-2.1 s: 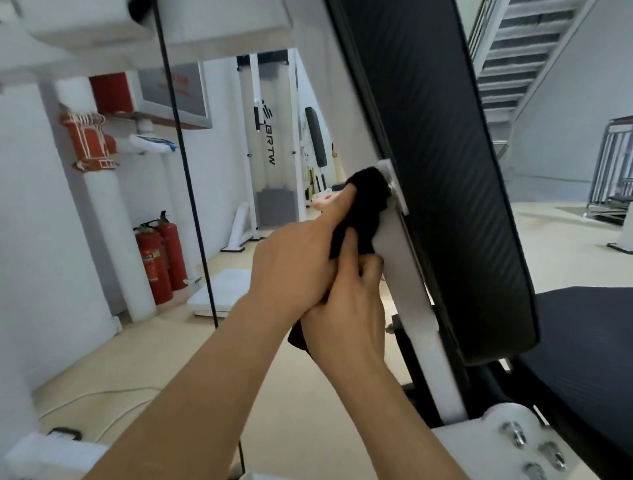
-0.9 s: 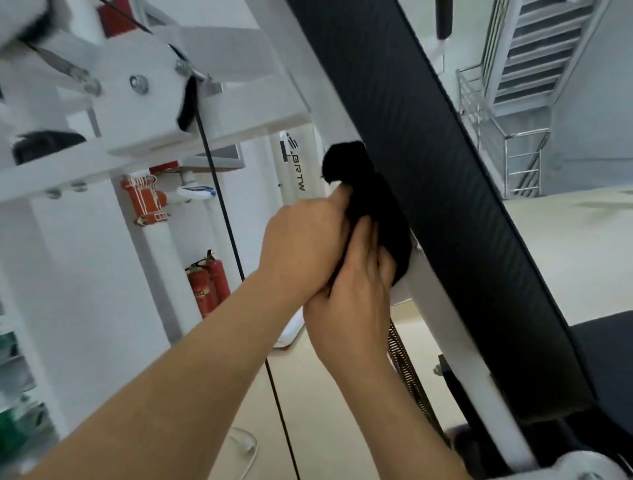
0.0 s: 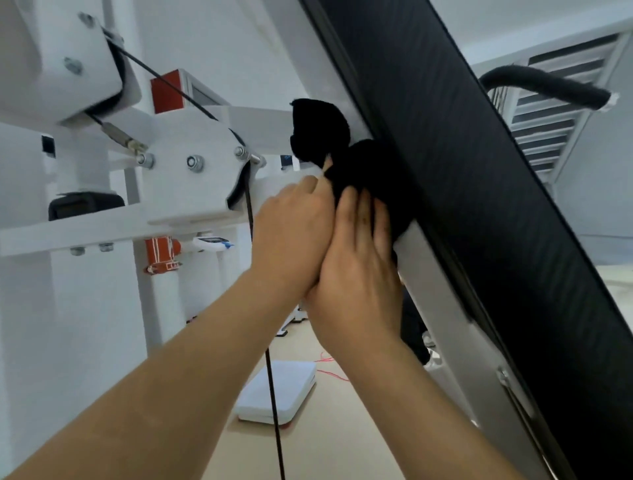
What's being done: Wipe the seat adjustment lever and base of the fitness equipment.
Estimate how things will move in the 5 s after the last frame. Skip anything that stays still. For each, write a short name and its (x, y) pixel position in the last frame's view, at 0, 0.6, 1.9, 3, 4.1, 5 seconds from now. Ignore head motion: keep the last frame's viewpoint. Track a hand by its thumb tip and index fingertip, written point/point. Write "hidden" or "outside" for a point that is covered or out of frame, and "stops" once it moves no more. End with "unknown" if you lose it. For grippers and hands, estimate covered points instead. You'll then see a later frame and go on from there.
black towel: (356, 166) (304, 182) (308, 186) (209, 133) (222, 165) (178, 188)
left hand: (333, 195)/(317, 211) (243, 266)/(252, 255) (276, 234)/(262, 238) (182, 172)/(162, 131) (177, 174)/(213, 161) (162, 220)/(144, 175)
right hand: (319, 255)/(352, 189) (271, 266)/(282, 183) (286, 251)/(286, 204) (157, 207)/(161, 122) (245, 214)/(230, 174) (163, 270)/(174, 220)

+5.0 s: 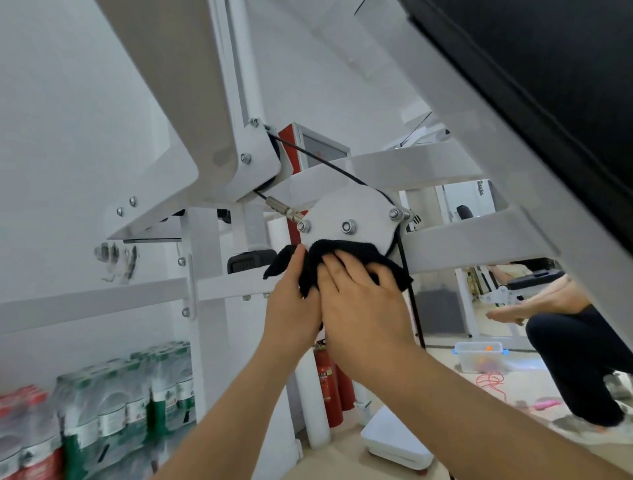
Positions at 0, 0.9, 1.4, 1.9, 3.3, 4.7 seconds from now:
black towel: (331, 248) (486, 206) (351, 247) (318, 259) (611, 310) outside
left hand: (320, 279)/(303, 239) (448, 258)/(451, 206) (325, 277)/(321, 243) (315, 302)/(303, 279) (552, 403)/(594, 303) outside
right hand: (326, 326)/(330, 278) (443, 289)/(454, 242) (364, 321)/(352, 268) (300, 298)/(304, 272) (567, 434)/(613, 338) unknown

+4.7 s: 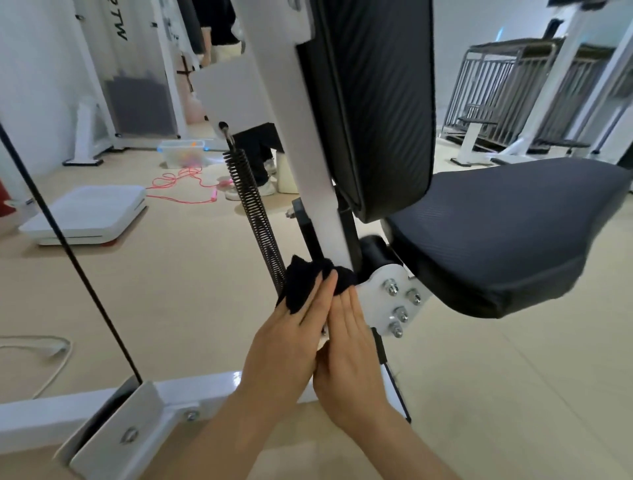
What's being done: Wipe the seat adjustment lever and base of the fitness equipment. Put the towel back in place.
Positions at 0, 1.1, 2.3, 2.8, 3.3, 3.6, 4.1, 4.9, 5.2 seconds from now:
black towel: (311, 275) (376, 378) (375, 412) (395, 403) outside hidden hidden hidden hidden
left hand: (310, 322)/(326, 271) (362, 373)/(360, 354) (378, 425)/(367, 399) (406, 434)/(401, 428) outside unknown
right hand: (331, 345)/(331, 275) (385, 430)/(367, 383) outside/(389, 448) (421, 412)/(412, 415) outside unknown

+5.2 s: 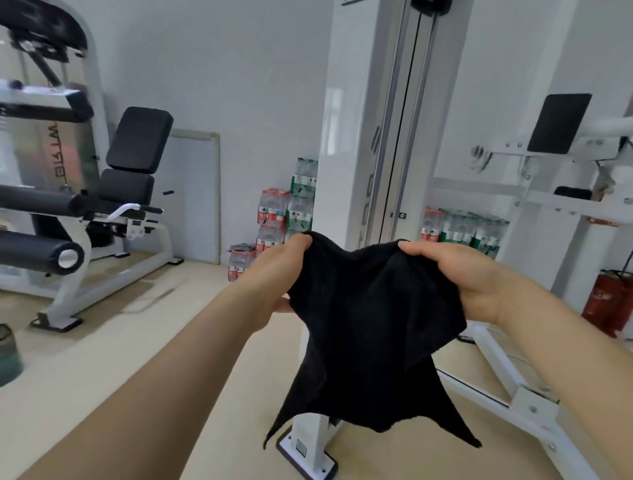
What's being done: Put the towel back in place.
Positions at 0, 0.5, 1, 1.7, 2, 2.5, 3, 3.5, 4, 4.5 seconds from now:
black towel: (371, 332) (347, 322) (531, 361) hidden hidden hidden outside outside (16, 17) (123, 76)
left hand: (307, 239)/(318, 257) (327, 211)/(338, 212) (475, 213)/(456, 165) unknown
right hand: (395, 252)/(382, 270) (366, 240)/(340, 247) (427, 211)/(374, 225) unknown

